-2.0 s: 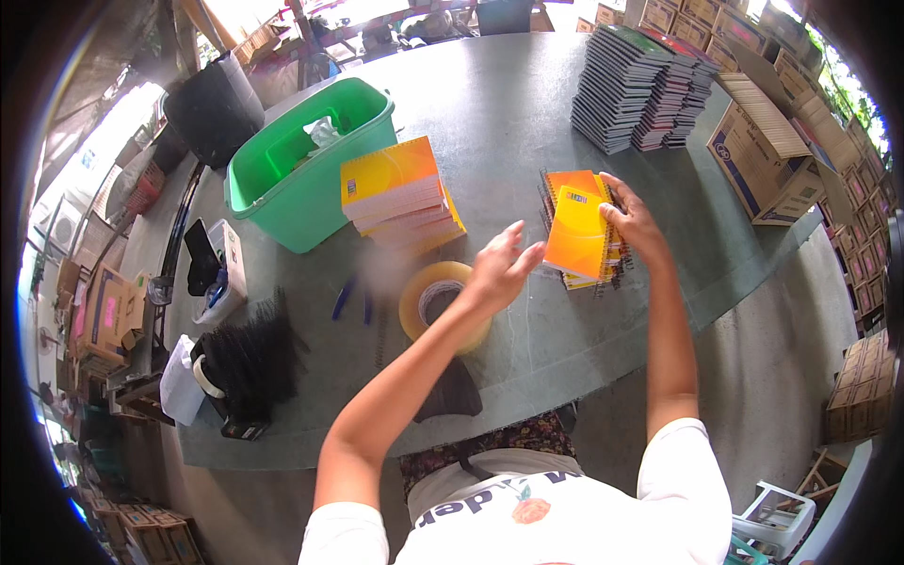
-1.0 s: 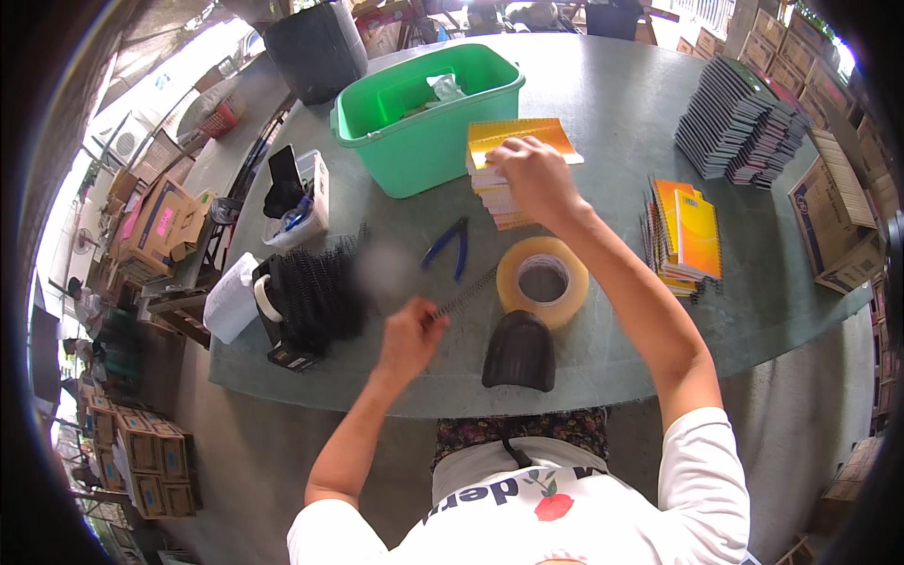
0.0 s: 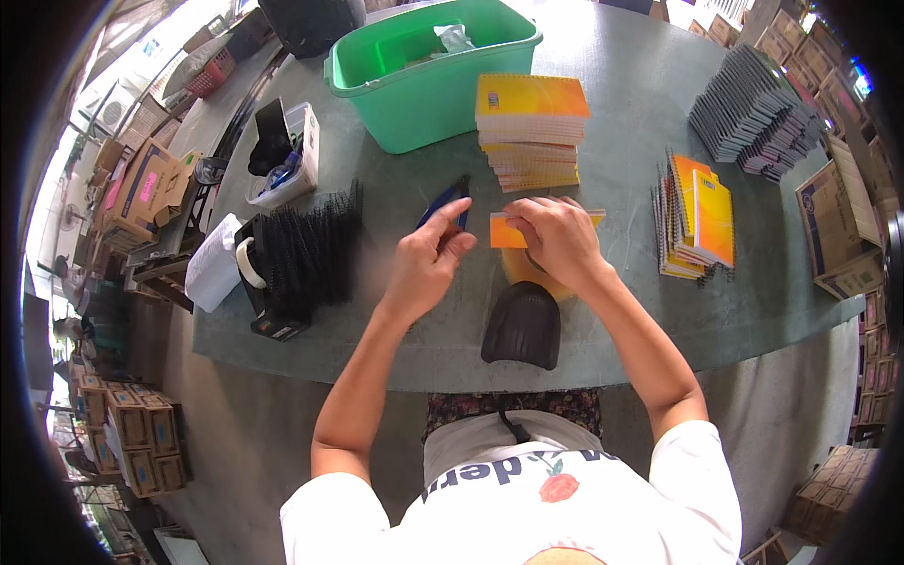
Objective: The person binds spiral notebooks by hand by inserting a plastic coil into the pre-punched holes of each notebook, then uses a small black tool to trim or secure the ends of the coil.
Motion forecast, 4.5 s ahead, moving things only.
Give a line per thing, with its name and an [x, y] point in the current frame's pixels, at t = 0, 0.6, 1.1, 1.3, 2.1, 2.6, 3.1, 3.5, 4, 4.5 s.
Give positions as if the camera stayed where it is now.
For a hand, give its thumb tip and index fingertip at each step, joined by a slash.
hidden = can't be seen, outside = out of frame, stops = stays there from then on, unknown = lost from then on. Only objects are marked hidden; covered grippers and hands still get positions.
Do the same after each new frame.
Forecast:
yellow-orange notebook: [544, 229] [548, 237] [546, 235] [548, 235] [541, 243] [548, 246] [558, 244] [555, 248] [556, 246] [549, 250]
curved black rubber pad: [521, 326] [521, 326] [521, 326] [521, 326] [515, 288] [528, 249] [531, 331] [531, 331] [531, 331] [558, 276]
black spiral coil: hidden [483, 232] [469, 233] [477, 227] [493, 230] [499, 234] [504, 238] [505, 232] [491, 232] hidden
left hand: [470, 236]/[468, 220] [492, 223]/[478, 215] [483, 238]/[476, 218] [483, 232]/[474, 215] [508, 274]/[522, 251] [508, 239]/[524, 214] [536, 286]/[535, 268] [552, 236]/[550, 228] [546, 267]/[547, 247] [526, 255]/[545, 231]
right hand: [517, 222]/[511, 215] [518, 230]/[509, 225] [504, 228]/[513, 215] [510, 229]/[515, 213] [565, 237]/[560, 228] [568, 251]/[566, 224] [568, 246]/[568, 220] [562, 253]/[558, 233] [568, 248]/[563, 230] [570, 254]/[563, 241]

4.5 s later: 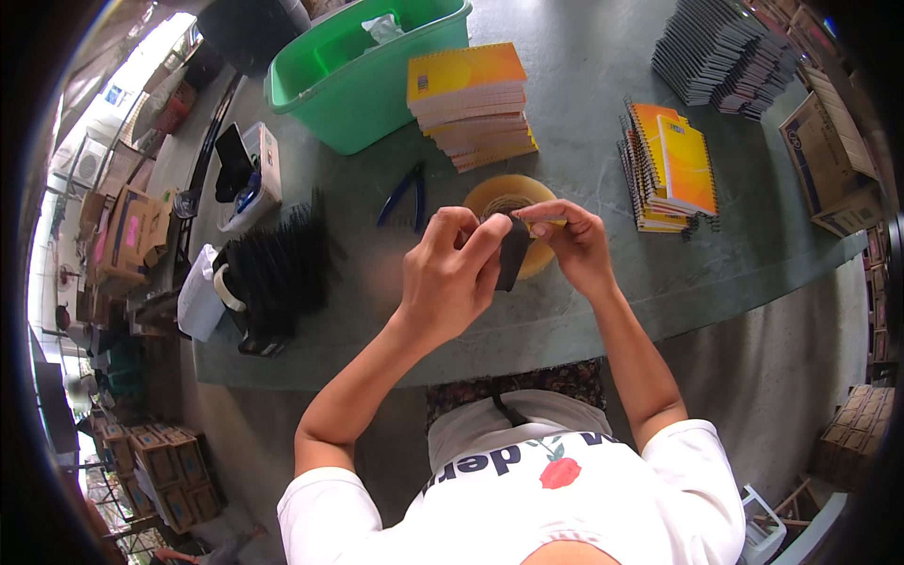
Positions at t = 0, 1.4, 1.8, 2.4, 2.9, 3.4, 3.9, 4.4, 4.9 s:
yellow-orange notebook: [508, 226] [510, 223] [498, 220] [503, 224] [690, 156] stops
yellow-orange notebook: [465, 71] [465, 71] [465, 71] [465, 71] [465, 71] [499, 81] [525, 199] [517, 212] [516, 221]
curved black rubber pad: [508, 254] [507, 328] stops
black spiral coil: hidden [494, 212] [492, 210] [497, 215] [663, 152] stops
black spiral coil: hidden hidden hidden hidden hidden hidden hidden [284, 237] [420, 253]
left hand: [478, 237]/[490, 208] [542, 220]/[542, 203] [554, 230]/[562, 214] [552, 230]/[560, 217] [488, 136]/[481, 98] [467, 107]/[480, 88] [374, 227]/[370, 236] [296, 225]/[287, 215] [456, 233]/[447, 219]
right hand: [532, 226]/[521, 214] [537, 230]/[528, 217] [541, 226]/[531, 212] [543, 230]/[532, 218] [681, 194]/[682, 179] [612, 171]/[617, 139] [528, 204]/[517, 186] [484, 204]/[486, 194] [468, 211]/[470, 207]

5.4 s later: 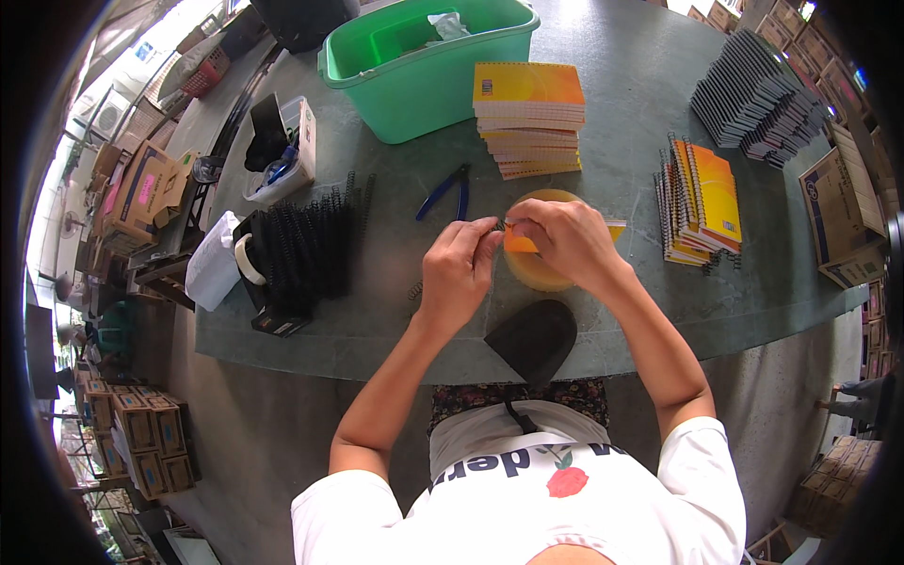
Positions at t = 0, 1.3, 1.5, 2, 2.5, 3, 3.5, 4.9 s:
curved black rubber pad: [534, 339] [541, 289] [499, 252] [507, 232] [513, 328] stops
black spiral coil: [455, 260] [481, 217] [489, 207] [493, 215] [498, 224] [488, 226] [488, 221] [479, 218]
left hand: [495, 234]/[492, 222] [514, 300]/[532, 277] [484, 249]/[501, 221] [500, 241]/[509, 218] [490, 229]/[498, 220] [496, 235]/[488, 217] [506, 227]/[509, 213] [514, 311]/[508, 295]
right hand: [516, 227]/[515, 219] [574, 231]/[571, 216] [573, 230]/[567, 215] [571, 241]/[566, 226] [533, 238]/[532, 217] [535, 236]/[538, 224] [532, 232]/[531, 219] [533, 225]/[531, 217]

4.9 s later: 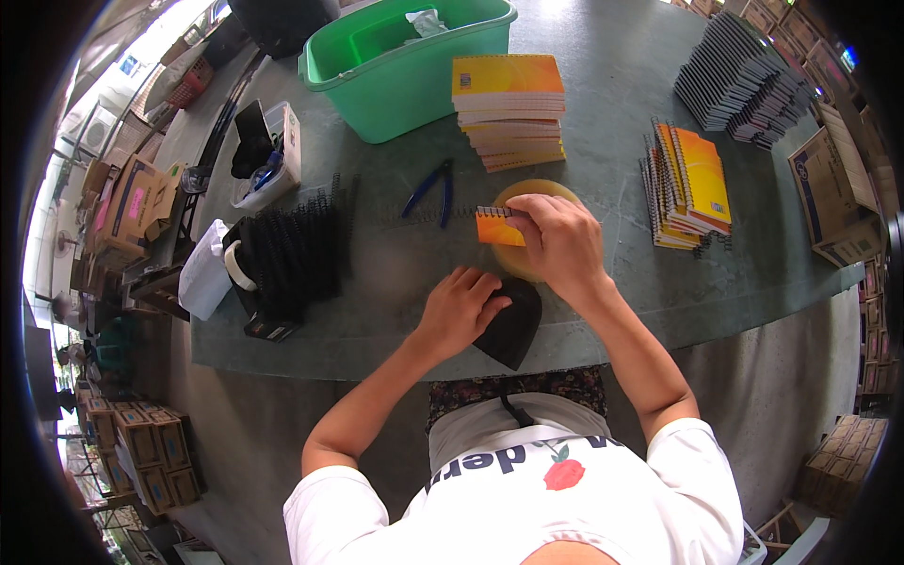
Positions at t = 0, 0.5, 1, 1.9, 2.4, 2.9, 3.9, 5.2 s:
yellow-orange notebook: [527, 226] [534, 232] [537, 229] [510, 233] [522, 226] [524, 222] [539, 227] [698, 179]
curved black rubber pad: [508, 322] [505, 280] [507, 250] [526, 333] [513, 330] stops
black spiral coil: [463, 212] [486, 204] [498, 200] [502, 225] [519, 222] [527, 212] [538, 211] [673, 174]
left hand: [504, 303]/[497, 288] [485, 261]/[504, 239] [487, 230]/[500, 206] [534, 305]/[541, 282] [535, 230]/[535, 206] [568, 222]/[566, 209] [565, 217]/[574, 203] [609, 109]/[593, 67]
right hand: [517, 216]/[515, 207] [555, 228]/[550, 213] [553, 234]/[548, 213] [546, 237]/[535, 216] [566, 230]/[560, 212] [564, 231]/[561, 220] [574, 229]/[573, 213] [726, 183]/[741, 163]

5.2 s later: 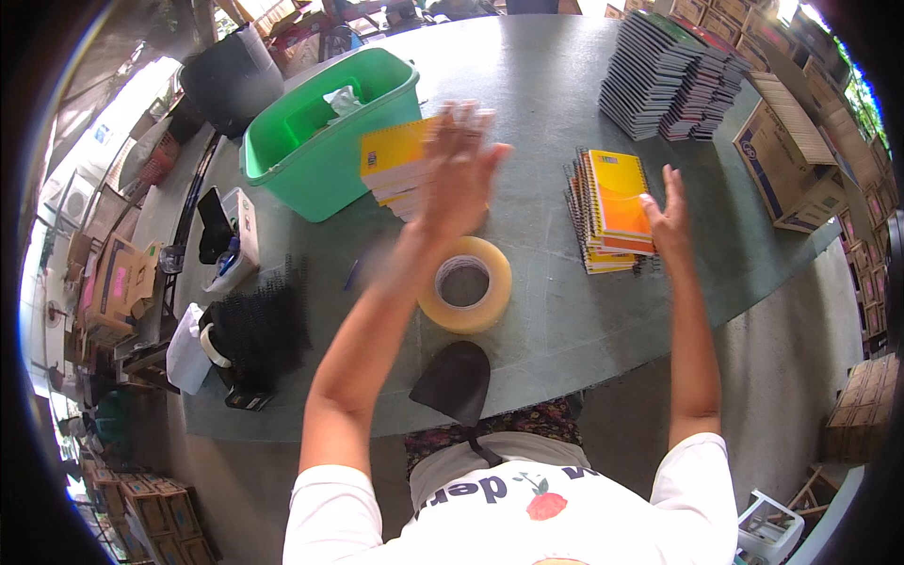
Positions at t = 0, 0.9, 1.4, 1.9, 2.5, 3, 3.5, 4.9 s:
yellow-orange notebook: [405, 145] [460, 275] [459, 272] [452, 276] [458, 276] [454, 276] [458, 279] [451, 284]
curved black rubber pad: [455, 381] [455, 381] [455, 381] [455, 381] [455, 381] [455, 381] [370, 290] [401, 361]
black spiral coil: hidden hidden [295, 301] [370, 313] [374, 297] [369, 292] hidden [382, 287]
left hand: [502, 155]/[483, 116] [314, 301]/[308, 304] [305, 293]/[295, 290] [389, 294]/[388, 287] [389, 301]/[380, 287] [386, 292]/[377, 282] [390, 310]/[391, 284] [391, 298]/[387, 273]
right hand: [650, 189]/[664, 164] [446, 273]/[447, 266] [424, 270]/[423, 266] [416, 274]/[409, 269] [411, 287]/[412, 279] [403, 288]/[404, 271] [468, 272]/[461, 261] [433, 292]/[425, 273]

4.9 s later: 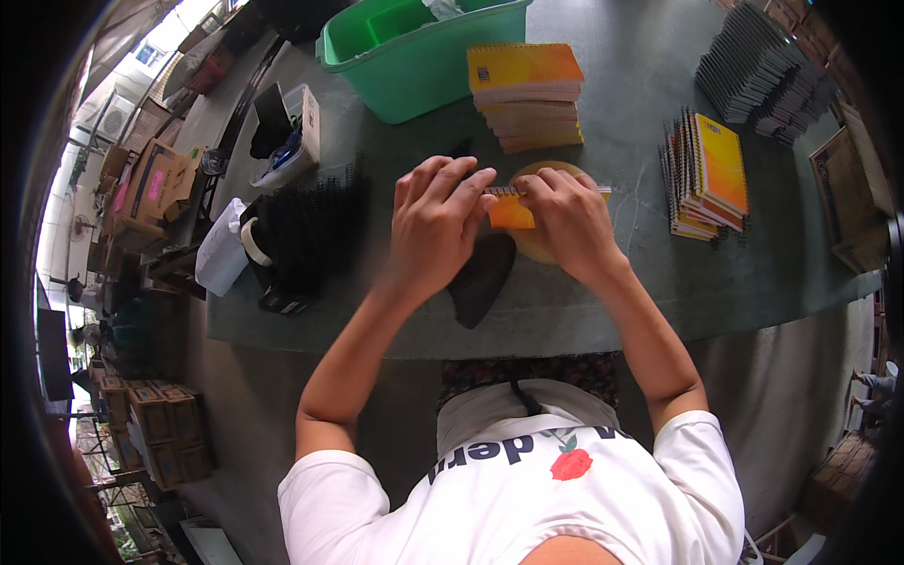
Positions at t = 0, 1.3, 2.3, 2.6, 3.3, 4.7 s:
curved black rubber pad: [482, 277] [507, 294] [521, 214] [502, 172] [524, 303] [499, 292]
black spiral coil: [477, 192] [486, 199] hidden hidden [511, 193] [506, 204]
left hand: [484, 206]/[488, 177] [512, 300]/[512, 264] [497, 207]/[509, 180] [492, 176]/[506, 142] [522, 262]/[533, 242] [533, 208]/[526, 189]
right hand: [527, 211]/[524, 188] [528, 198]/[527, 183] [563, 205]/[557, 192] [565, 204]/[559, 192] [568, 204]/[563, 190] [558, 215]/[553, 199]

